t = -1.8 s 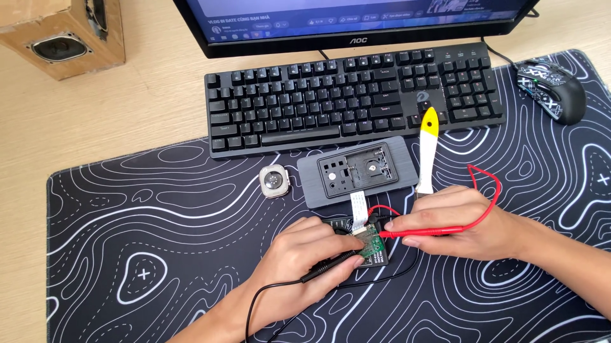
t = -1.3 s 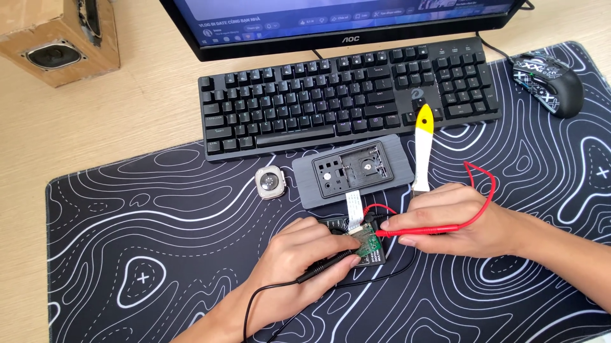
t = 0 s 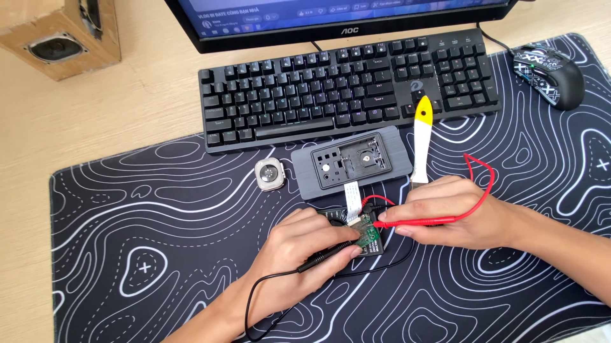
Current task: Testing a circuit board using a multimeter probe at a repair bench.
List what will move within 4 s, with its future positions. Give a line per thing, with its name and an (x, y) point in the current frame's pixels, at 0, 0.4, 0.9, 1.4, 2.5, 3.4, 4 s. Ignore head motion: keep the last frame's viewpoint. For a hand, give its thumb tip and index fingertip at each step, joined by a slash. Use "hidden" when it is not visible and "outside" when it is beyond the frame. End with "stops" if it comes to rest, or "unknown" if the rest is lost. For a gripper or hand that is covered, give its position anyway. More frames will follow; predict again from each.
red multimeter probe: (415, 222) (418, 223) (417, 225) (419, 223) (415, 216) (411, 209) (415, 209)
black multimeter probe: (323, 256) (318, 255) (318, 253) (319, 238) (320, 238) (328, 240) (327, 243)
small green circuit board: (366, 232) (362, 232) (363, 230) (363, 231) (367, 215) stops
left hand: (358, 253)/(359, 237) (350, 249)/(355, 231) (349, 246)/(357, 232) (356, 231)/(358, 220) (350, 228)/(357, 211) (357, 220)/(365, 204) (358, 225)/(362, 207)
right hand: (400, 234)/(379, 216) (398, 236)/(380, 219) (398, 235)/(382, 217) (399, 231)/(384, 215) (394, 223)/(377, 206) (394, 220)/(377, 198) (398, 218)/(379, 197)

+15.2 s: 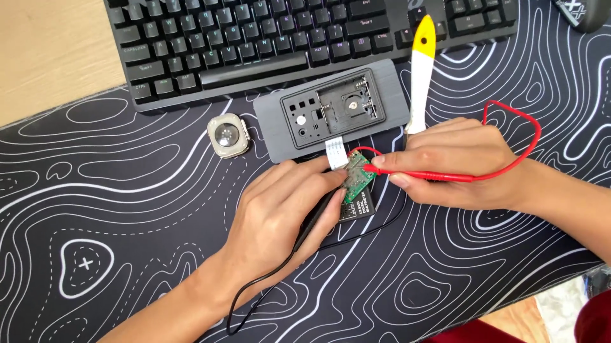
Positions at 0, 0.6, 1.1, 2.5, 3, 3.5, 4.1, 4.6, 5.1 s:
black multimeter probe: (311, 223) (308, 225) (303, 227) (300, 229) (302, 223) (297, 223) (301, 221) stops
left hand: (341, 193)/(344, 181) (339, 196)/(339, 186) (338, 199)/(333, 191) (332, 203)/(328, 195) (337, 203)/(337, 189) (334, 208)/(339, 190) (343, 201)/(348, 178) (341, 198)/(347, 177) (343, 193)/(350, 174)

